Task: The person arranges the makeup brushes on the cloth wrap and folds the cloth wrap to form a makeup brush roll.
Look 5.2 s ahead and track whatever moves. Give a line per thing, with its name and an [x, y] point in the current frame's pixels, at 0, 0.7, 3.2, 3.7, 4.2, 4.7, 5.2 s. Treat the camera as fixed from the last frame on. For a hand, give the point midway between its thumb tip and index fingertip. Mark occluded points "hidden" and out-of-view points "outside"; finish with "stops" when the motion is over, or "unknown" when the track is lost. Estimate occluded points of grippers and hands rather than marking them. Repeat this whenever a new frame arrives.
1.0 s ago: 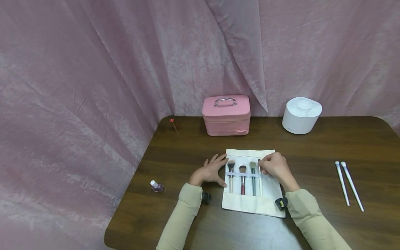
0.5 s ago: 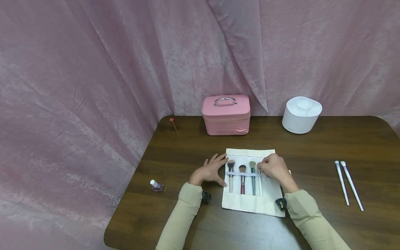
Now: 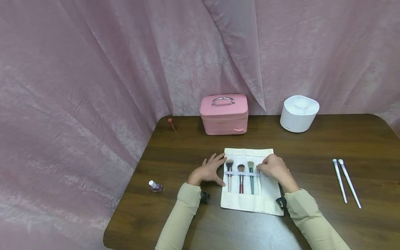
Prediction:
slim white makeup brush: [340, 181] [340, 181] hidden [323, 171] [305, 161] [292, 154] [278, 149]
right hand: [258, 169] [269, 152] unknown

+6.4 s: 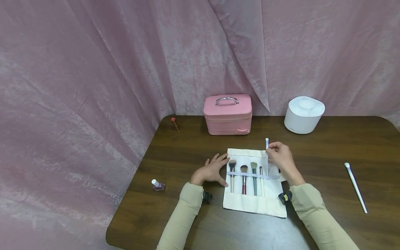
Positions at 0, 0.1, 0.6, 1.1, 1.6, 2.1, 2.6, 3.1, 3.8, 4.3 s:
slim white makeup brush: [267, 158] [268, 160] [267, 164] [268, 168] [269, 173] [269, 177] [269, 181] stops
right hand: [265, 148] [265, 149] [263, 151] [263, 154] [265, 159] [265, 164] [267, 167] [267, 171] [272, 156] [291, 151]

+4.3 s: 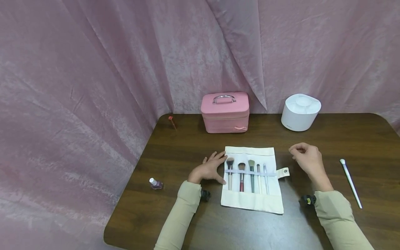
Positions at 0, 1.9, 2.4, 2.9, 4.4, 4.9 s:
white makeup brush with rounded head: [351, 183] [347, 177] [332, 167] [310, 159] [273, 154] [272, 161]
right hand: [288, 149] [341, 161] [326, 150] [305, 143] [272, 142] [269, 147]

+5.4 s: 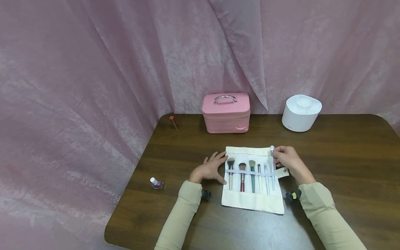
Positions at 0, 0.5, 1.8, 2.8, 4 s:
slim white makeup brush: [267, 179] [267, 179] [267, 179] [266, 178] [267, 169]
white makeup brush with rounded head: [273, 168] [274, 174] [273, 179] [273, 178] [271, 166]
right hand: [269, 153] [270, 157] [269, 156] [240, 194] [261, 198]

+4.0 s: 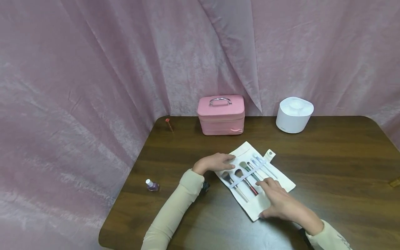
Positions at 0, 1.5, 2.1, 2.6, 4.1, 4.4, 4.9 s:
white cloth brush wrap: [254, 179] [251, 175] [252, 173] [252, 168] [254, 164] stops
slim white makeup brush: [262, 170] [255, 160] [255, 161] [255, 161] hidden hidden hidden
white makeup brush with rounded head: [266, 167] [255, 155] stops
left hand: [233, 161] [227, 186] [227, 186] [227, 181] [238, 159] [242, 174] [241, 175]
right hand: [255, 198] [266, 188] [273, 186] [272, 178] [273, 160] [272, 161] [260, 167]

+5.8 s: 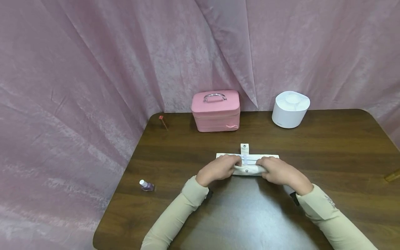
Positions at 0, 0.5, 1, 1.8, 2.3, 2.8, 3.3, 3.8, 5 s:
left hand: [234, 167] [235, 159] [240, 160] [244, 169] [241, 169] [242, 167] stops
right hand: [257, 171] [256, 164] [254, 158] [247, 165] [246, 166] [249, 154] [244, 147] [245, 150] [245, 160]

